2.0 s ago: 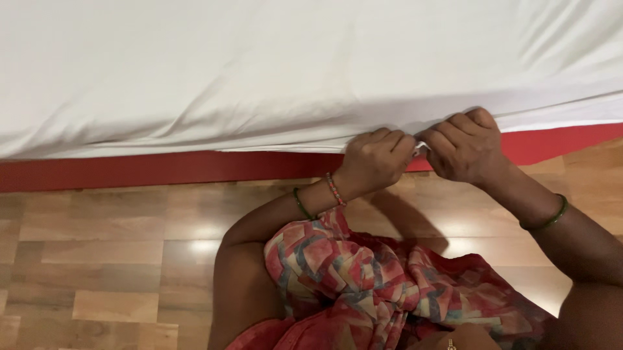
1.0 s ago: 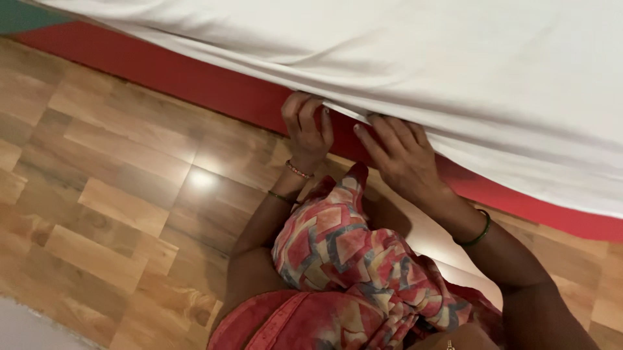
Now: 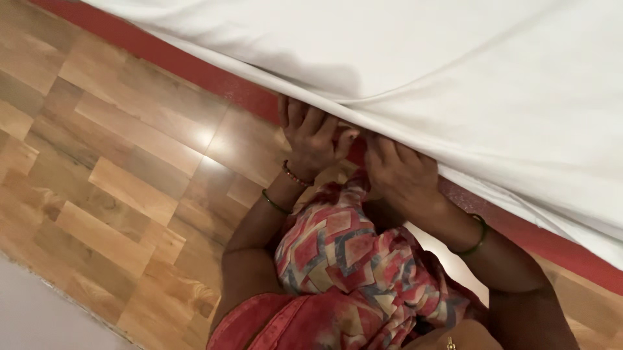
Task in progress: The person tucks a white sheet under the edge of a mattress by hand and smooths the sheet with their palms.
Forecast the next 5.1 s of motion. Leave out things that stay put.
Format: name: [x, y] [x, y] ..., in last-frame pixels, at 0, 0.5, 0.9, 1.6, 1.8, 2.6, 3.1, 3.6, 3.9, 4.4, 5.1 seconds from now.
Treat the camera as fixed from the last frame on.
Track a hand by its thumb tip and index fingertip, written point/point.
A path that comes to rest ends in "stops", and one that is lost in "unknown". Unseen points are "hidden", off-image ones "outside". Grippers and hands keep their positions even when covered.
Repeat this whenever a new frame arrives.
white bed sheet: [428, 76] [441, 77] [417, 68] [430, 73] [422, 67] [428, 69] [458, 67] [444, 72] [448, 61] [449, 47] [443, 51]
left hand: [357, 125]/[342, 96] [354, 126]/[350, 113] [361, 136]/[358, 125] [374, 136]/[369, 119] [397, 145]/[399, 131] [413, 148]/[404, 121] [442, 164]/[442, 141] [453, 167]/[463, 142] [455, 169]/[461, 141] [475, 162]/[495, 146] [485, 154]/[501, 141]
right hand: [371, 144]/[370, 121] [385, 154]/[378, 130] [391, 158]/[387, 131] [403, 171]/[395, 141] [436, 177]/[430, 150] [420, 170]/[423, 140] [491, 189]/[488, 162] [462, 177]/[479, 151] [466, 176]/[480, 148] [518, 171]/[523, 153] [488, 173]/[506, 151]

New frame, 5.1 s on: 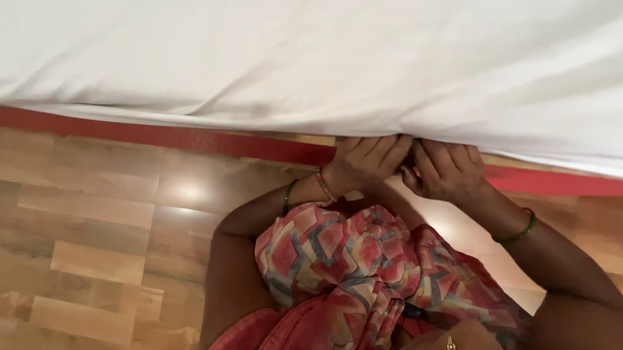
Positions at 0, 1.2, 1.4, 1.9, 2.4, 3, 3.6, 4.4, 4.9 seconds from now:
white bed sheet: [336, 68] [334, 68] [332, 62] [316, 59] [317, 63] [319, 58] [326, 59] [337, 54] [332, 55]
left hand: [401, 144]/[409, 130] [412, 144]/[415, 126] [412, 161]/[415, 138] [420, 148]/[429, 133] [416, 139]/[422, 123] [445, 154]/[462, 132] [459, 142]/[460, 130] [494, 149]/[503, 130] [494, 146]/[491, 131]
right hand: [409, 160]/[416, 137] [421, 150]/[427, 123] [440, 159]/[431, 142] [445, 142]/[441, 125] [435, 131]/[435, 111] [484, 142]/[478, 124] [468, 144]/[478, 121] [512, 150]/[518, 132] [511, 143]/[519, 124]

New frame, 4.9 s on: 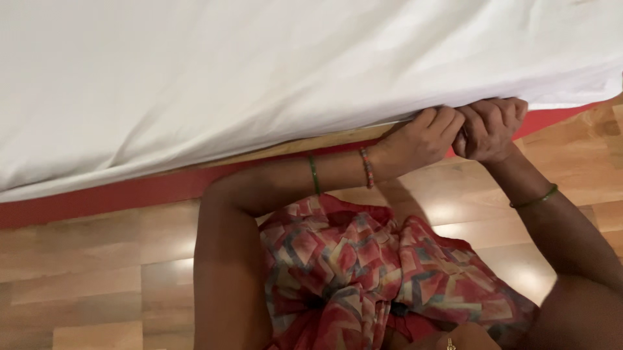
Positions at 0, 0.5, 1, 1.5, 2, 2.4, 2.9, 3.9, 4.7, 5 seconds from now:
white bed sheet: [273, 73] [266, 71] [267, 76] [245, 71] [255, 79] [240, 76] [248, 68] [246, 35] [241, 35] [230, 29]
left hand: [441, 128]/[435, 114] [472, 128]/[476, 105] [490, 118]/[479, 102] [477, 119]/[499, 92] [511, 113]/[507, 100] [490, 119]/[519, 95] [513, 95]/[517, 73] [519, 117]/[546, 86] [521, 119]/[540, 88] [530, 119]/[562, 85]
right hand: [458, 120]/[460, 102] [513, 110]/[513, 103] [488, 107]/[499, 86] [530, 100]/[530, 91] [518, 86]/[540, 87] [546, 101]/[547, 94] [532, 95]/[549, 74] [593, 39]/[592, 33] [561, 66]/[551, 54] [607, 33]/[599, 29]

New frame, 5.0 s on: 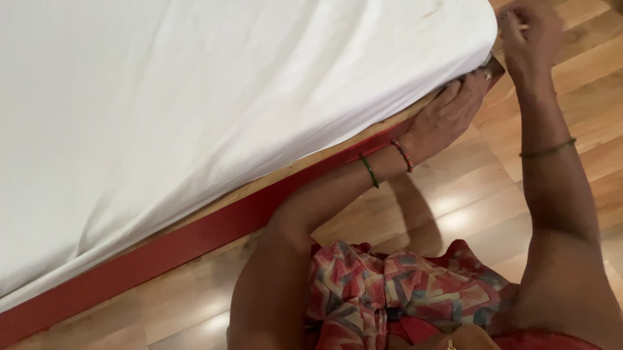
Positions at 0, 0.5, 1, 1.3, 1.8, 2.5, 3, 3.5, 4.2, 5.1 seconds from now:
white bed sheet: [195, 99] [218, 81] [224, 78] [205, 97] [201, 119] [206, 130] [210, 130] [203, 129] [207, 131] [272, 117]
left hand: [467, 104]/[481, 72] [487, 80]/[490, 53] [494, 93]/[504, 57] [467, 110]/[479, 78] [436, 120]/[444, 88] [417, 129]/[421, 96] [423, 116]/[428, 84] [373, 148]/[371, 119] [383, 135]/[383, 114] [361, 152]/[359, 137]
right hand: [503, 21]/[497, 18] [468, 20]/[471, 21] [474, 24]/[483, 20] [475, 21]/[482, 13] [478, 63]/[483, 60] [488, 86]/[477, 79] [475, 84]/[471, 80] [412, 114]/[396, 102] [407, 117]/[393, 101] [372, 140]/[368, 118]

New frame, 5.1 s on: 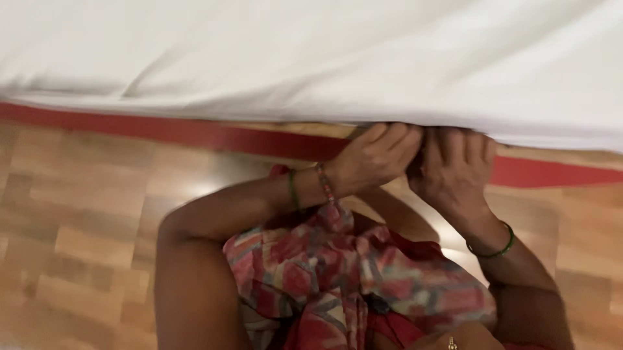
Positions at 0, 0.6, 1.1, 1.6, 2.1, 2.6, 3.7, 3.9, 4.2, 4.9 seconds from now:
white bed sheet: [326, 63] [277, 85] [261, 82] [239, 82] [225, 95] [218, 97] [232, 99] [245, 97] [265, 84] [252, 91]
left hand: [404, 145]/[411, 128] [337, 160]/[347, 142] [347, 161]/[354, 137] [399, 147]/[409, 123] [335, 141]/[335, 120] [301, 152]/[297, 136] [282, 171]/[273, 152] [300, 166]/[290, 147] [291, 153]/[291, 138] [309, 168]/[306, 151]
right hand: [424, 139]/[432, 111] [385, 173]/[384, 157] [360, 158]/[370, 140] [399, 149]/[402, 129] [328, 152]/[326, 134] [310, 156]/[303, 142] [305, 170]/[301, 158] [310, 168]/[311, 152] [326, 157]/[323, 140] [338, 171]/[340, 159]

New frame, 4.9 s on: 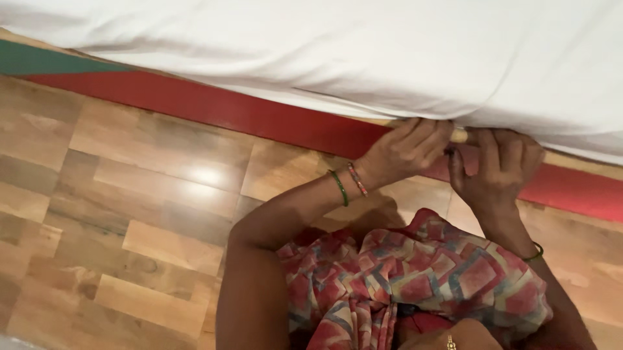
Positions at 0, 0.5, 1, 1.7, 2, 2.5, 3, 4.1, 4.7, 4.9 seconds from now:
white bed sheet: [389, 54] [384, 51] [375, 40] [387, 44] [383, 43] [389, 43] [397, 64] [387, 82] [386, 68] [376, 70]
left hand: [437, 141]/[443, 121] [402, 148]/[421, 129] [347, 115]/[354, 95] [359, 115]/[365, 88] [324, 118]/[323, 93] [339, 120]/[334, 89] [333, 119]/[332, 99] [292, 108]/[287, 92] [247, 122]/[228, 101] [249, 121]/[227, 100]
right hand: [461, 149]/[472, 135] [438, 156]/[449, 137] [379, 127]/[378, 98] [374, 116]/[382, 90] [361, 142]/[350, 113] [351, 118]/[347, 89] [343, 128]/[342, 100] [305, 128]/[301, 116] [277, 143]/[256, 116] [272, 136]/[256, 108]

